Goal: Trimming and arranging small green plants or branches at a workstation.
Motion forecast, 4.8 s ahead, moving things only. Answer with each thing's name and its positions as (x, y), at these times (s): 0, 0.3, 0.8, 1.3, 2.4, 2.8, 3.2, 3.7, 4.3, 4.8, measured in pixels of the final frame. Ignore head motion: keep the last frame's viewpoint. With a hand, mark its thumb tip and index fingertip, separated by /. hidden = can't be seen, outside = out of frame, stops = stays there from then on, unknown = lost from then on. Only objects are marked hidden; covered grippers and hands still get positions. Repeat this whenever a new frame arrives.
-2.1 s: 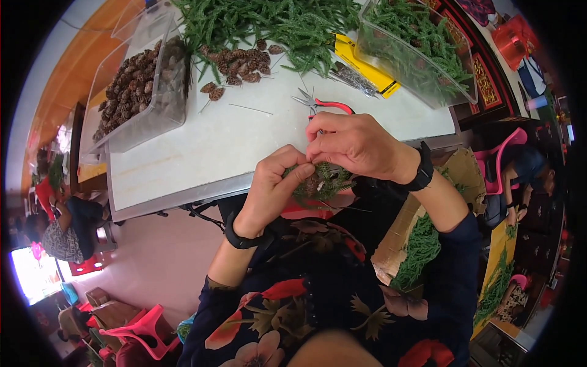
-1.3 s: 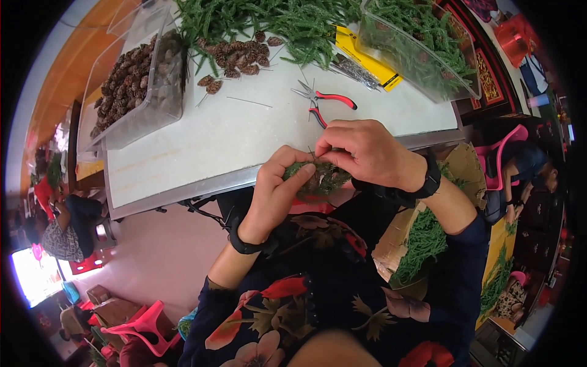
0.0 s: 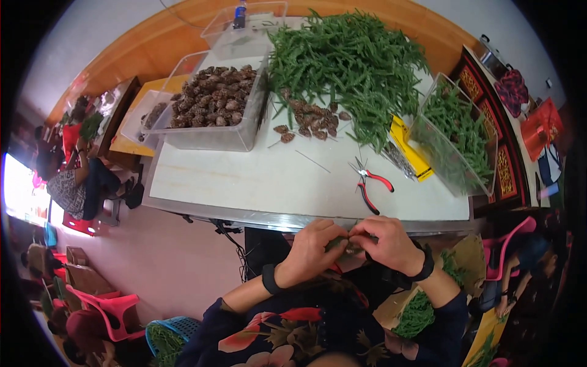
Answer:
small green wreath with pine cone: (349, 246) (334, 258) (306, 251) (355, 272) (336, 299) (313, 298) (293, 263) (269, 241) (277, 238) (304, 260)
red-handled pliers: (363, 173) (363, 173) (363, 173) (363, 173) (363, 173) (363, 173) (363, 173) (374, 176) (301, 238) (336, 241)
left hand: (342, 240)/(341, 234) (335, 249)/(338, 249) (304, 243)/(307, 240) (353, 262)/(355, 255) (336, 287)/(337, 283) (310, 288)/(312, 282) (285, 259)/(285, 254) (264, 229)/(268, 225) (271, 227)/(273, 228) (304, 238)/(308, 239)
right hand: (357, 241)/(357, 234) (351, 245)/(342, 238) (322, 242)/(311, 232) (362, 264)/(366, 260) (350, 287)/(351, 283) (324, 285)/(327, 281) (325, 230)/(331, 213) (374, 190)/(381, 174) (302, 250)/(301, 236) (345, 250)/(338, 233)

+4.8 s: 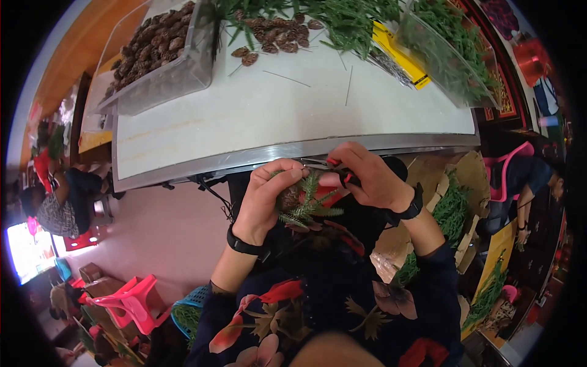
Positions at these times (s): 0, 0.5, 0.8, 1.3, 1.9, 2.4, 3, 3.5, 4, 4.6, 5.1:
small green wreath with pine cone: (301, 200) (301, 211) (303, 215) (301, 202) (301, 192) (298, 179) (303, 208) (309, 202) (301, 181) (298, 175) (308, 176)
left hand: (295, 173)/(299, 173) (300, 182)/(311, 178) (302, 184)/(309, 179) (299, 173)/(305, 169) (296, 172)/(303, 171) (290, 163)/(292, 161) (300, 176)/(306, 172) (304, 179)/(309, 172) (290, 163)/(293, 161) (289, 163)/(292, 161) (299, 166)/(303, 159)
right hand: (347, 178)/(334, 159) (346, 175)/(333, 160) (346, 181)/(335, 166) (352, 171)/(341, 152) (344, 183)/(336, 164) (347, 178)/(342, 156) (347, 172)/(335, 154) (350, 175)/(342, 160) (338, 191)/(341, 175) (331, 187)/(330, 168) (346, 181)/(356, 167)

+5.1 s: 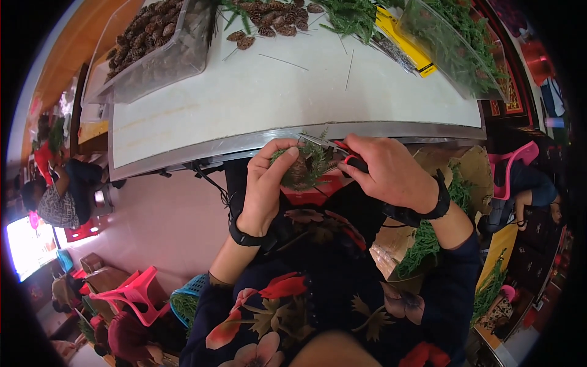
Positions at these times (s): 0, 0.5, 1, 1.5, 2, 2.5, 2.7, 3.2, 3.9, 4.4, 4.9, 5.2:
small green wreath with pine cone: (305, 163) (307, 166) (303, 167) (299, 161) (300, 161) (299, 160) (293, 158) (293, 165) (295, 167) (295, 168) (298, 166) (307, 163)
red-handled pliers: (333, 146) (340, 144) (331, 152) (324, 145) (325, 145) (323, 138) (324, 131) (322, 152) (321, 153) (321, 156) (321, 153) (331, 154)
left hand: (295, 152)/(299, 145) (297, 156)/(304, 149) (292, 153)/(299, 144) (287, 148)/(294, 141) (283, 148)/(290, 140) (287, 147)/(296, 139) (279, 149)/(285, 139) (281, 150)/(288, 143) (280, 151)/(288, 146) (284, 153)/(289, 148) (289, 155)/(293, 151) (298, 147)/(303, 144)
right hand: (345, 169)/(356, 154) (348, 169)/(361, 152) (335, 177)/(342, 156) (333, 171)/(345, 152) (331, 169)/(346, 149) (357, 132)/(358, 116) (340, 157)/(345, 131) (331, 181)/(327, 158) (329, 177)/(332, 158) (328, 178)/(333, 160) (327, 180)/(327, 162) (333, 174)/(329, 156)

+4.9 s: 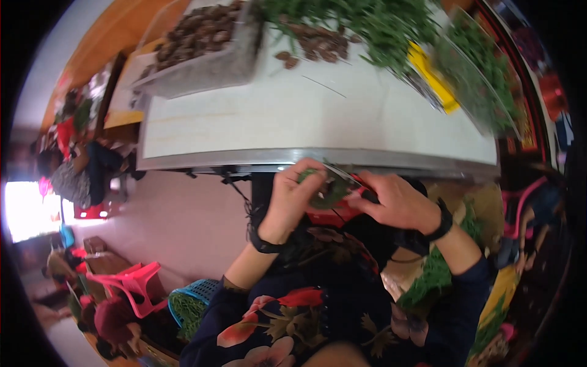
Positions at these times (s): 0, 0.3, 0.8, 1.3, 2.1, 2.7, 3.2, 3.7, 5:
small green wreath with pine cone: (328, 186) (336, 184) (344, 185) (320, 175) (313, 169) (317, 173) (320, 176) (324, 190) (323, 171)
red-handled pliers: (350, 177) (356, 181) (365, 182) (347, 166) (337, 171) (344, 173) (347, 166) (348, 173) (370, 158)
left hand: (321, 175)/(325, 172) (331, 168)/(335, 167) (336, 169)/(340, 168) (317, 168)/(321, 157) (311, 166)/(302, 154) (317, 169)/(310, 159) (312, 167)/(313, 160) (310, 170)/(318, 163) (312, 165)/(317, 154)
right hand: (353, 202)/(355, 186) (359, 197)/(357, 180) (368, 194)/(364, 178) (350, 192)/(354, 178) (342, 196)/(343, 176) (345, 200)/(346, 185) (352, 195)/(362, 177) (354, 198)/(357, 177) (366, 188)/(365, 172)

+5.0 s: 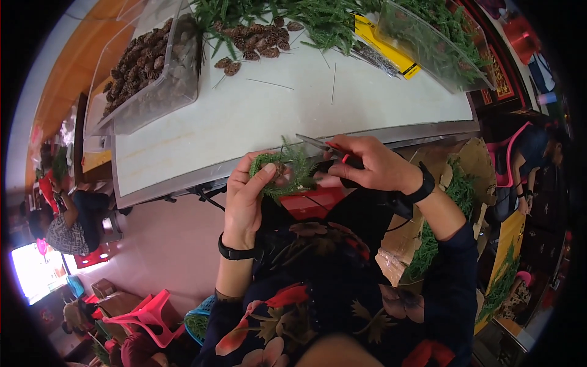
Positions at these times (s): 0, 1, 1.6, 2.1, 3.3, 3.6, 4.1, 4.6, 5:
small green wreath with pine cone: (284, 171) (277, 167) (356, 53) hidden hidden hidden hidden hidden hidden
red-handled pliers: (327, 147) (308, 169) (423, 85) (435, 36) (370, 57) (355, 63) stops
small brown pine cone: (232, 68) (232, 68) (232, 68) (232, 68) (232, 68) (232, 68) (238, 71) (246, 74) (244, 79)
thin metal wire: hidden hidden hidden hidden hidden (289, 55) (294, 54) (284, 53) (266, 77)
left hand: (271, 167)/(274, 154) (269, 173)/(264, 158) (254, 157)/(250, 143) (250, 143)/(247, 138) (247, 142)/(244, 136) (139, 102)/(138, 98) (242, 67)/(237, 66) (245, 72)/(242, 72) (234, 85)/(238, 76)
right hand: (331, 177)/(328, 160) (309, 188)/(313, 180) (402, 100)/(393, 115) (419, 39)/(412, 54) (317, 66)/(319, 53) (298, 50)/(303, 56) (300, 50)/(310, 62) (291, 56)/(293, 64) (275, 83)/(269, 85)

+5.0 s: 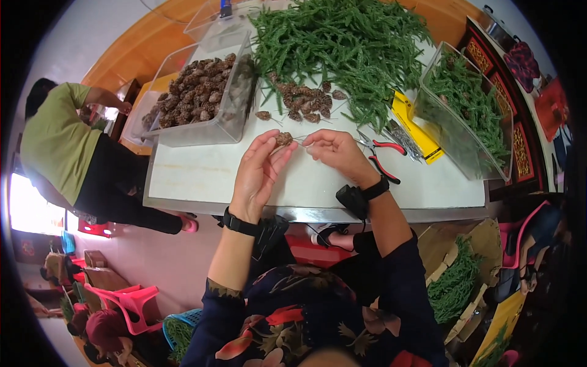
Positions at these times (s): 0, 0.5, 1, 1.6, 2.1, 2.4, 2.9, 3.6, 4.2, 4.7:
small brown pine cone: (283, 139) (309, 146) (301, 145) (342, 156) (352, 154) (349, 151) (348, 156) (345, 146) (306, 199) (316, 201)
green sprig ring: hidden hidden hidden hidden (364, 68) (361, 87) (323, 105) (262, 140) (292, 169) (305, 174)
thin metal wire: (303, 140) (318, 129) hidden hidden hidden hidden hidden hidden hidden hidden
left hand: (274, 141)/(279, 133) (300, 148)/(305, 143) (307, 151)/(298, 141) (352, 77)/(349, 71) (345, 60)/(348, 58) (343, 76)/(346, 78) (360, 74)/(363, 67) (262, 133)/(268, 130) (277, 178)/(275, 168) (282, 190)/(280, 173)
right hand: (309, 148)/(304, 147) (318, 136)/(312, 136) (312, 141)/(307, 136) (337, 131)/(337, 144) (352, 133)/(348, 146) (348, 131)/(345, 143) (346, 134)/(342, 146) (338, 128)/(334, 139) (310, 182)/(303, 186) (330, 184)/(319, 184)

